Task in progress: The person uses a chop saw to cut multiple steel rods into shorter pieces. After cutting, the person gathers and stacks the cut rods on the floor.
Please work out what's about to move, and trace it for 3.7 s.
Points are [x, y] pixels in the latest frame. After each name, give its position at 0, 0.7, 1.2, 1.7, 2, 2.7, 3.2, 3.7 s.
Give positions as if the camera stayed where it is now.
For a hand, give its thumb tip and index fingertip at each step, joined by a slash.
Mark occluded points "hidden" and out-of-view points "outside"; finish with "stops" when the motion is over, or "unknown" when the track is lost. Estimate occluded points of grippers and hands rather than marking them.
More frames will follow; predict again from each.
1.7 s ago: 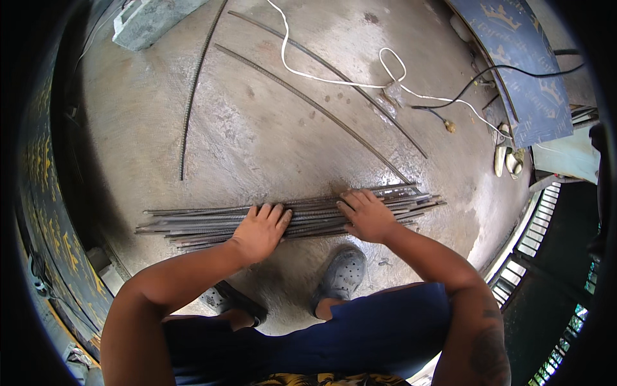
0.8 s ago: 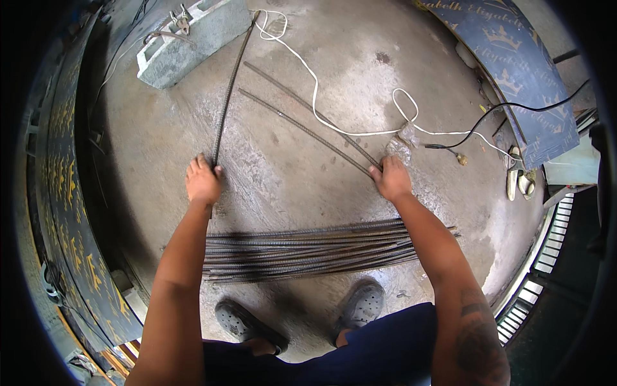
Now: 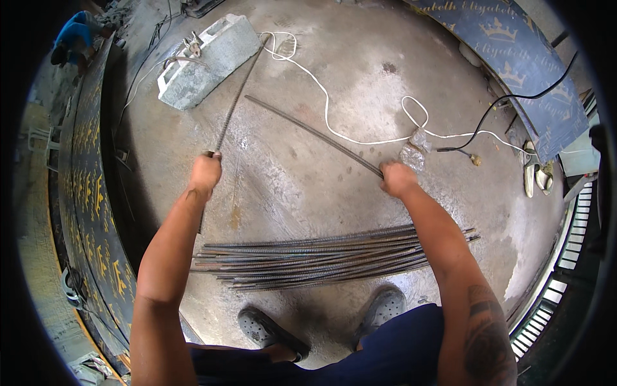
large bundle of steel rods: [323, 259] [323, 259] [323, 259] [323, 259] [323, 259] [323, 259] [334, 253] [335, 259]
single ribbed steel rod: [226, 125] [155, 187] [172, 217] [178, 240] [218, 254] [310, 242] hidden hidden
pair of ribbed steel rods: [352, 155] [360, 161] [363, 149] [351, 163] [367, 156] [362, 212] [334, 218] hidden
left hand: [222, 153]/[223, 160] [112, 229]/[108, 233] [110, 266]/[105, 269] [121, 273]/[110, 266] [144, 268]/[132, 261] [263, 255]/[263, 237] [332, 246]/[324, 204] [332, 280]/[322, 235]
right hand: [388, 182]/[387, 169] [389, 178]/[387, 172] [388, 174]/[387, 166] [381, 183]/[381, 176] [379, 172]/[387, 169] [353, 223]/[363, 208] [351, 256]/[353, 212] [354, 275]/[354, 234]

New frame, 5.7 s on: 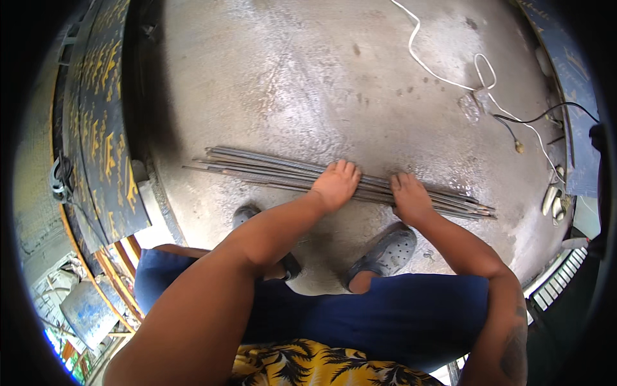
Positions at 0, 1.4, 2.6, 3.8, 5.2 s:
large bundle of steel rods: [357, 186] [387, 181] [382, 185] [379, 185] [394, 182]
left hand: [346, 185]/[354, 170] [333, 179]/[340, 164] [355, 204]/[348, 166] [360, 207]/[354, 168] [379, 200]/[364, 164]
right hand: [397, 205]/[393, 178] [450, 175]/[434, 179] [447, 177]/[437, 176] [461, 183]/[445, 172] [464, 185]/[445, 173]

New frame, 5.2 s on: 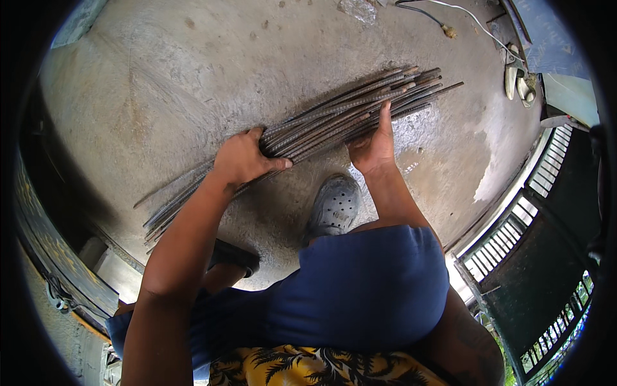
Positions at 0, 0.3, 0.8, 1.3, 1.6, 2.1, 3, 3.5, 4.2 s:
large bundle of steel rods: [304, 135] [304, 136] [295, 144] [296, 140] [295, 142] [308, 139] hidden hidden hidden
left hand: [289, 167]/[260, 133] [289, 160]/[260, 145] [288, 177]/[263, 141] [279, 171]/[264, 133] [272, 177]/[260, 134] [263, 195]/[243, 142] unknown
right hand: [391, 104]/[364, 98] [397, 109]/[366, 99] [383, 103]/[361, 99] [378, 97]/[364, 94] [394, 100]/[371, 90] [416, 114]/[378, 91] unknown

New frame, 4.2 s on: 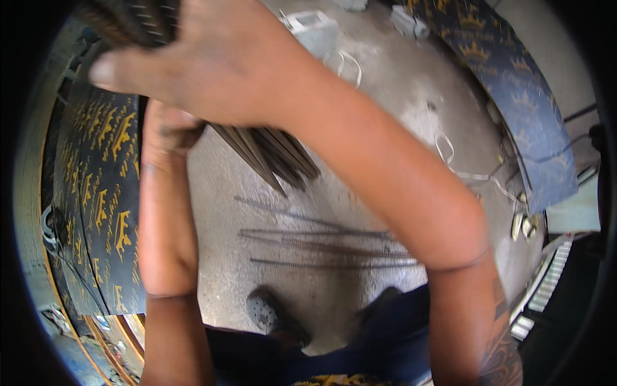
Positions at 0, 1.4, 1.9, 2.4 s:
small bunch of steel rods: [333, 246] [359, 259] [356, 260] [358, 253]
right hand: [123, 83]/[184, 14] [392, 262]/[390, 256] [393, 264]/[390, 258] [398, 256]/[395, 250]

